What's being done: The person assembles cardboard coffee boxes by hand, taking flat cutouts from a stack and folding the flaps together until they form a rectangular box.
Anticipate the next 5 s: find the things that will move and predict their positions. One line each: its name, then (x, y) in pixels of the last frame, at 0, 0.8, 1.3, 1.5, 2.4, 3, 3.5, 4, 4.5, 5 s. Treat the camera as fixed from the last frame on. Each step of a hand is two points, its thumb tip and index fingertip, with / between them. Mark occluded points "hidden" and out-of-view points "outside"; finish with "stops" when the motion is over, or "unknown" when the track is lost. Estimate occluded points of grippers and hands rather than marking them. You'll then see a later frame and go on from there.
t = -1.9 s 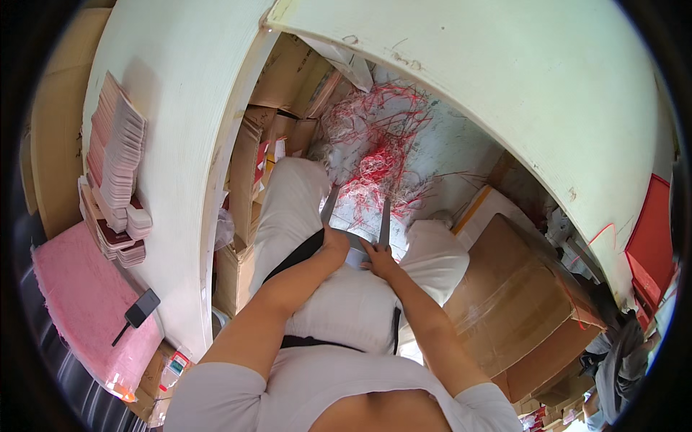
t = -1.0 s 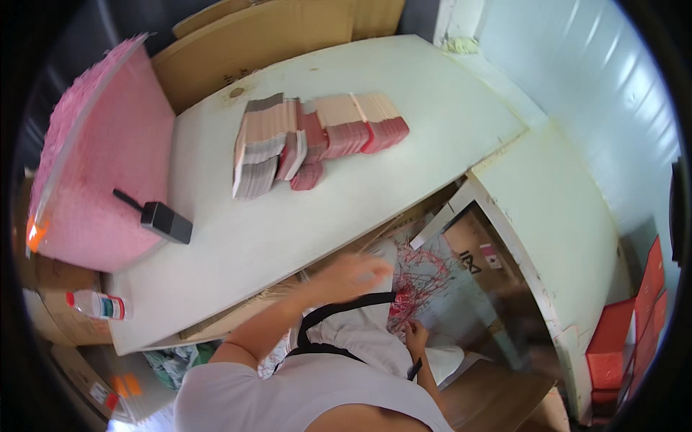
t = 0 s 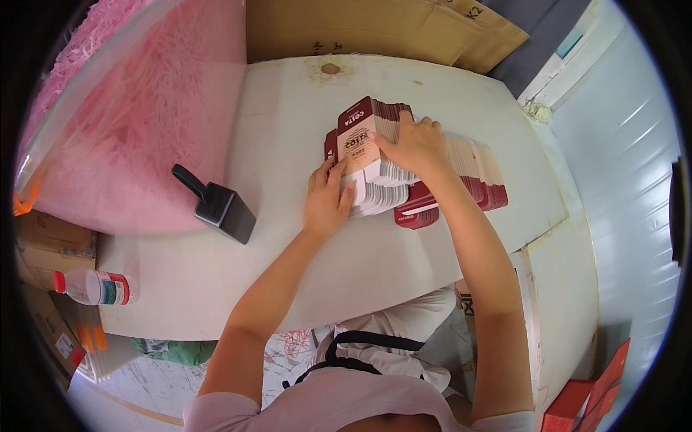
thick stack of flat Costa box cutouts: (364, 151) (358, 154) (383, 208) (378, 220) (341, 259) (385, 265) (371, 288) (249, 293) (275, 297) (275, 297)
left hand: (350, 185)/(343, 160) (357, 184)/(325, 155) (341, 198)/(342, 166) (339, 205)/(340, 176) (318, 303)/(290, 261) (379, 268)/(357, 238) (349, 295)/(337, 265) (224, 288)/(225, 270) (274, 295)/(266, 253) (279, 165)/(242, 162)
right hand: (378, 138)/(409, 123) (357, 129)/(353, 90) (366, 195)/(379, 139) (385, 211)/(400, 159) (380, 274)/(380, 238) (420, 274)/(426, 240) (420, 319)/(421, 258) (385, 318)/(377, 283) (362, 213)/(379, 178) (367, 169)/(384, 158)

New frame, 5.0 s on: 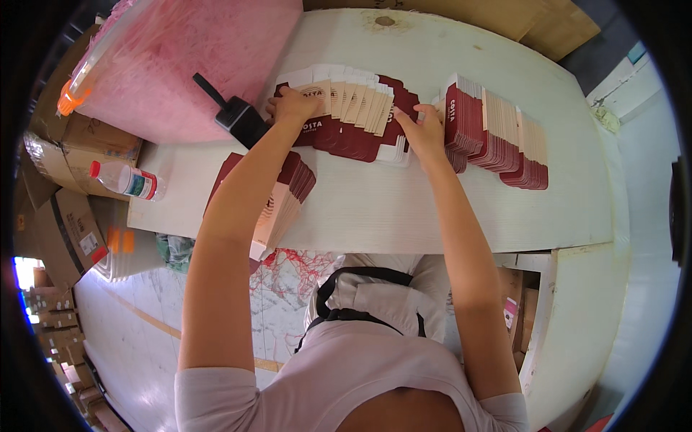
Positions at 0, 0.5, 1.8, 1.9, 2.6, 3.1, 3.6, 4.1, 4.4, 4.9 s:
loose stack of flat Costa box cutouts: (346, 111) (370, 118) (394, 190) stops
maroon and cream Costa box: hidden hidden (410, 213) (420, 224) (485, 247) (487, 264) (422, 248) (423, 255) (429, 273) (420, 292)
left hand: (316, 99)/(283, 94) (350, 117)/(343, 104) (410, 221)/(389, 164) (423, 227)/(405, 169) (476, 329)/(509, 255) (470, 309)/(493, 269) (457, 276)/(438, 187) (459, 267)/(457, 221) (462, 266)/(454, 216) (458, 279)/(474, 239)
right hand: (395, 113)/(419, 108) (386, 101)/(398, 110) (476, 245)/(497, 211) (486, 242)/(506, 208) (507, 224)/(491, 210) (510, 235)/(490, 227) (504, 241)/(493, 243) (483, 258)/(500, 234) (497, 271)/(501, 264) (487, 262)/(488, 255)

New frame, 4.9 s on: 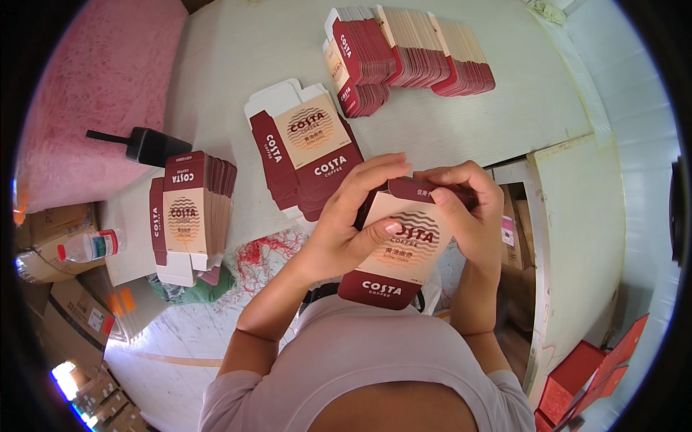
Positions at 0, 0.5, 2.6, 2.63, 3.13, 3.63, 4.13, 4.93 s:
maroon and cream Costa box: (402, 238) (397, 240) (607, 289) stops
maroon and cream Costa box: hidden hidden (367, 180) (397, 196) (471, 222) (445, 217) (454, 207) (493, 203)
left hand: (401, 225)/(404, 170) (397, 215)/(401, 173) (276, 174)/(240, 140) (296, 182)/(258, 142) (418, 236)/(386, 157) (380, 189)/(386, 170) (392, 197)/(384, 175) (381, 203)/(378, 186)
right hand: (435, 191)/(435, 183) (432, 198)/(431, 183) (367, 210)/(396, 156) (393, 200)/(437, 134) (462, 191)/(465, 185) (459, 180)/(454, 182) (469, 190)/(458, 181) (459, 212)/(461, 195)

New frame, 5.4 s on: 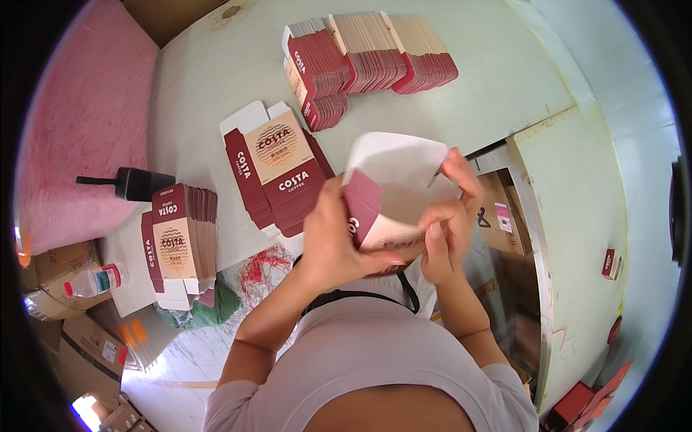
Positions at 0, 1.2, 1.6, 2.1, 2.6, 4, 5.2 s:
loose stack of flat Costa box cutouts: (276, 167) (276, 167) (276, 167) (276, 167) (276, 167) (285, 176) (290, 191)
maroon and cream Costa box: (395, 207) (396, 239) (378, 233) (431, 226) (612, 330) stops
left hand: (400, 241)/(353, 170) (394, 242)/(379, 170) (381, 218)/(372, 189) (388, 202)/(392, 169) (258, 177)/(233, 152) (273, 182)/(219, 159) (264, 198)/(225, 182)
right hand: (433, 220)/(421, 216) (422, 199)/(414, 185) (414, 216)/(415, 199) (501, 235)/(526, 224) (534, 231)/(537, 226) (330, 194)/(336, 175) (314, 178)/(320, 170)

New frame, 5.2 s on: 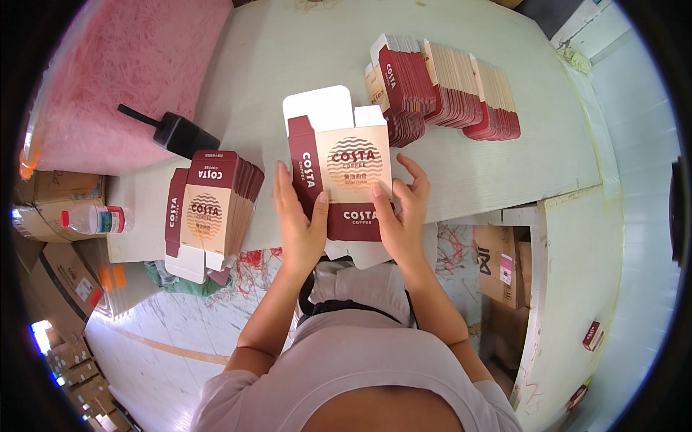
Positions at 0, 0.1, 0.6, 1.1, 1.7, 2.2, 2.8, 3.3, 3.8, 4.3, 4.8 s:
maroon and cream Costa box: (342, 167) (346, 171) (405, 203) (377, 200) (333, 168) (408, 211) (481, 287) (495, 311) (492, 327) (499, 318) (486, 335)
left hand: (318, 194)/(282, 165) (315, 190)/(268, 158) (372, 215)/(363, 177) (363, 200)/(314, 138) (333, 182)/(289, 145) (382, 226)/(347, 154) (472, 281)/(474, 226) (485, 311)/(512, 256) (491, 323)/(512, 276) (502, 318)/(514, 267) (507, 316)/(523, 268)
right hand: (375, 190)/(380, 184) (383, 198)/(383, 190) (441, 209)/(451, 182) (412, 179)/(417, 184) (361, 129)/(369, 139) (449, 189)/(453, 193) (526, 284)/(513, 289) (524, 318)/(518, 318) (524, 340)/(509, 337) (524, 334)/(532, 320) (526, 350)/(518, 345)

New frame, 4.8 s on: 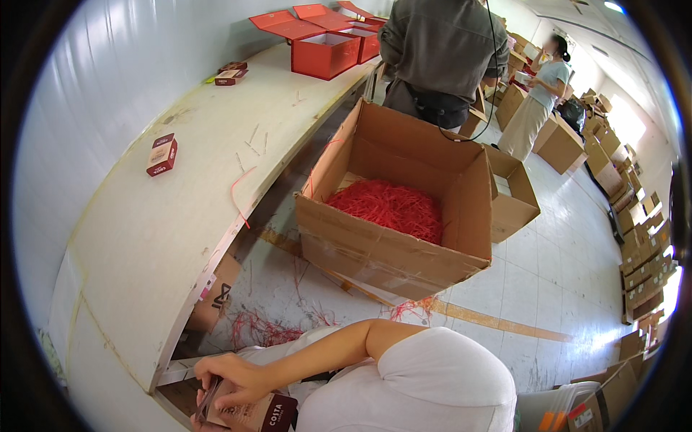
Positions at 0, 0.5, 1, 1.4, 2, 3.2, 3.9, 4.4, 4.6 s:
maroon and cream Costa box: (247, 408) (252, 407) (255, 410) (237, 407) (252, 388) hidden hidden hidden hidden
left hand: (222, 407)/(193, 406) (232, 404)/(194, 398) (237, 410)/(203, 397) (223, 404)/(204, 399) (214, 392)/(210, 381) outside outside outside outside
right hand: (213, 394)/(218, 385) (217, 388)/(217, 385) (227, 385)/(217, 391) (222, 384)/(211, 389) (230, 371)/(209, 350) (229, 431)/outside outside outside outside

